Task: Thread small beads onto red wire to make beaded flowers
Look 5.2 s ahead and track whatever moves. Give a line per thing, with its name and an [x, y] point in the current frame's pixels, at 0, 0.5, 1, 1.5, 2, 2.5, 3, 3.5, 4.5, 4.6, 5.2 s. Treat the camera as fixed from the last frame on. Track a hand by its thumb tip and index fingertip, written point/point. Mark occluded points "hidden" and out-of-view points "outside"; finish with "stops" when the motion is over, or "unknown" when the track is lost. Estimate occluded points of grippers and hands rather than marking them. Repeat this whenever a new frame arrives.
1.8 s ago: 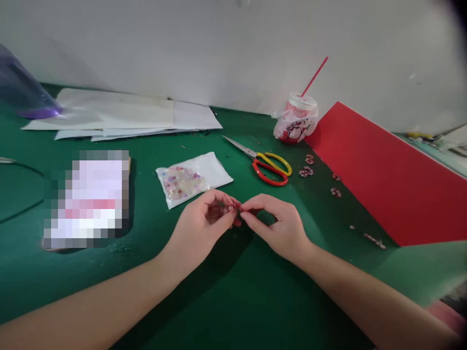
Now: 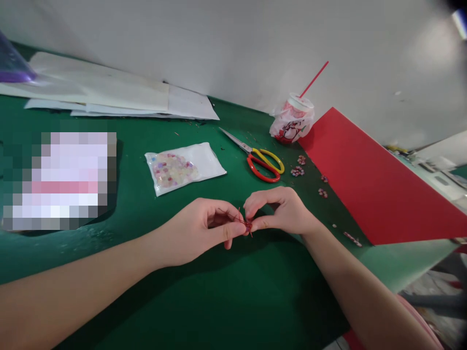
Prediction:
beaded flower on red wire: [247, 227] [250, 251] [251, 257] [250, 259] [244, 212] [229, 217] [237, 209] [204, 199] [212, 203] stops
left hand: [247, 225]/[246, 233] [252, 255]/[248, 258] [253, 262]/[247, 263] [251, 266]/[246, 265] [246, 223]/[238, 221] [236, 220]/[230, 216] [241, 226]/[226, 202] [207, 209]/[200, 201] [213, 215]/[211, 204] [212, 214]/[207, 205] [209, 209]/[210, 204]
right hand: [251, 231]/[250, 219] [262, 258]/[257, 249] [258, 265]/[256, 253] [256, 261]/[253, 256] [256, 225]/[248, 206] [240, 220]/[240, 209] [248, 219]/[244, 219] [215, 206]/[214, 198] [227, 204]/[221, 200] [231, 200]/[226, 195] [226, 206]/[223, 205]

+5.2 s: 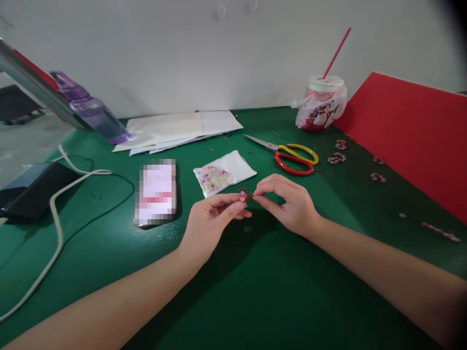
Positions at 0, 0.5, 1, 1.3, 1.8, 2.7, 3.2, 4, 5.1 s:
beaded flower on red wire: [244, 197] [246, 201] [247, 207] [246, 204] [246, 201] [244, 203] [246, 202] [247, 201] [248, 210]
left hand: [244, 203]/[245, 199] [248, 209]/[245, 201] [254, 215]/[248, 208] [252, 211]/[246, 203] [249, 210]/[244, 200] [250, 211]/[242, 200] [248, 209]/[245, 200] [245, 203]/[249, 205] [244, 213]/[244, 214]
right hand: [258, 200]/[255, 199] [254, 205]/[254, 208] [256, 211]/[252, 212] [255, 209]/[253, 203] [258, 200]/[259, 201] [253, 206]/[250, 204] [248, 218]/[242, 197] [254, 209]/[238, 196] [247, 224]/[245, 210]

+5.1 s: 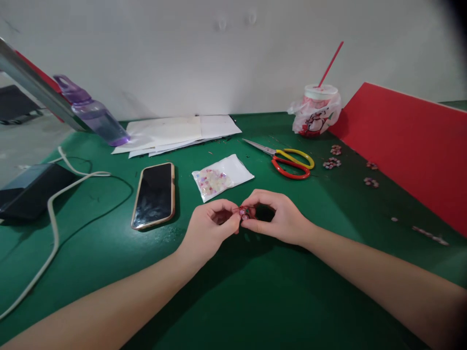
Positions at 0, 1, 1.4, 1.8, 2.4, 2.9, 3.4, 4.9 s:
beaded flower on red wire: [244, 213] [248, 212] [248, 217] [250, 216] [253, 208] [252, 210] [249, 213] [246, 216]
left hand: [240, 216]/[240, 217] [247, 216]/[243, 217] [248, 222]/[243, 224] [243, 223]/[241, 226] [239, 202]/[245, 203] [246, 213]/[248, 210] [240, 211]/[244, 213] [247, 216]/[245, 210]
right hand: [244, 226]/[241, 213] [255, 224]/[246, 215] [251, 232]/[245, 213] [251, 229]/[245, 218] [253, 220]/[248, 207] [251, 224]/[248, 208] [247, 224]/[243, 214] [247, 227]/[238, 205]

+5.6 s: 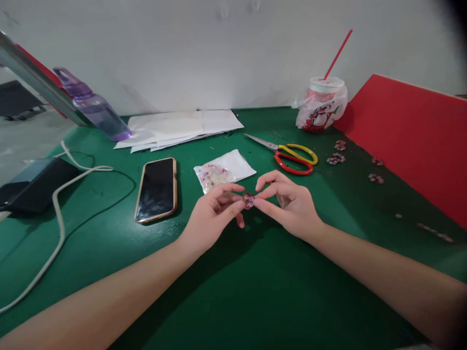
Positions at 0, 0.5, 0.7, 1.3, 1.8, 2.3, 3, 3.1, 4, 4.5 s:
left hand: [245, 201]/[244, 193] [245, 207]/[245, 205] [243, 204]/[245, 204] [244, 202]/[246, 205] [246, 207]/[253, 195] [247, 207]/[254, 194] [246, 202]/[253, 191] [246, 202]/[253, 192] [246, 206]/[253, 194] [246, 206]/[254, 196]
right hand: [256, 203]/[257, 205] [255, 204]/[253, 201] [255, 205]/[251, 202] [252, 202]/[248, 202] [253, 206]/[250, 207] [253, 206]/[253, 209] stops

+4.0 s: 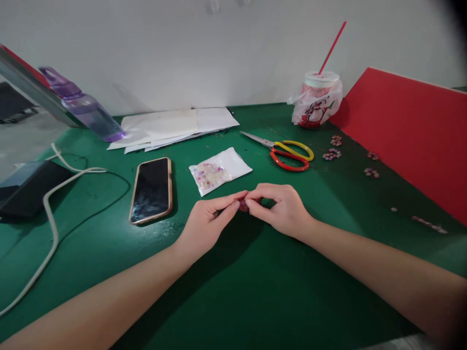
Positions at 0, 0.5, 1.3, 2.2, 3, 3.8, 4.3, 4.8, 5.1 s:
beaded flower on red wire: [244, 205] [243, 207] [239, 199] [238, 200] [241, 207] [242, 204] [237, 196] [241, 202] [242, 204]
left hand: [241, 204]/[248, 192] [240, 204]/[248, 194] [243, 208]/[236, 195] [241, 207]/[238, 201] [241, 207]/[242, 202] [239, 202]/[243, 200] [235, 197]/[234, 194] [241, 205]/[239, 198] [243, 206]/[242, 201]
right hand: [248, 202]/[245, 209] [247, 203]/[245, 210] [246, 203]/[242, 203] [249, 203]/[249, 205] [250, 204]/[250, 201] [250, 199]/[251, 202] [252, 187]/[248, 184] [245, 212]/[244, 208] [245, 210]/[249, 212]

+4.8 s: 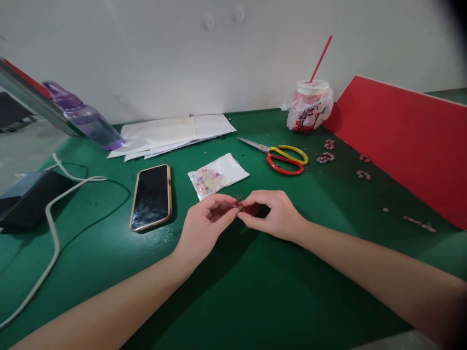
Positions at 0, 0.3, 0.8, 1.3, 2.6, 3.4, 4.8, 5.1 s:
beaded flower on red wire: [239, 207] [240, 209] [242, 211] [240, 210] [235, 209] [235, 208] [241, 211] [243, 216]
left hand: [239, 209]/[236, 203] [241, 211]/[239, 206] [244, 213]/[242, 210] [238, 207]/[235, 205] [237, 209]/[233, 208] [235, 205]/[237, 204] [235, 205]/[239, 218] [239, 207]/[243, 223]
right hand: [242, 217]/[241, 213] [243, 215]/[246, 216] [244, 219]/[248, 217] [243, 214]/[243, 209] [241, 217]/[231, 206] [238, 215]/[231, 205] [238, 225]/[239, 209] [238, 223]/[244, 198]

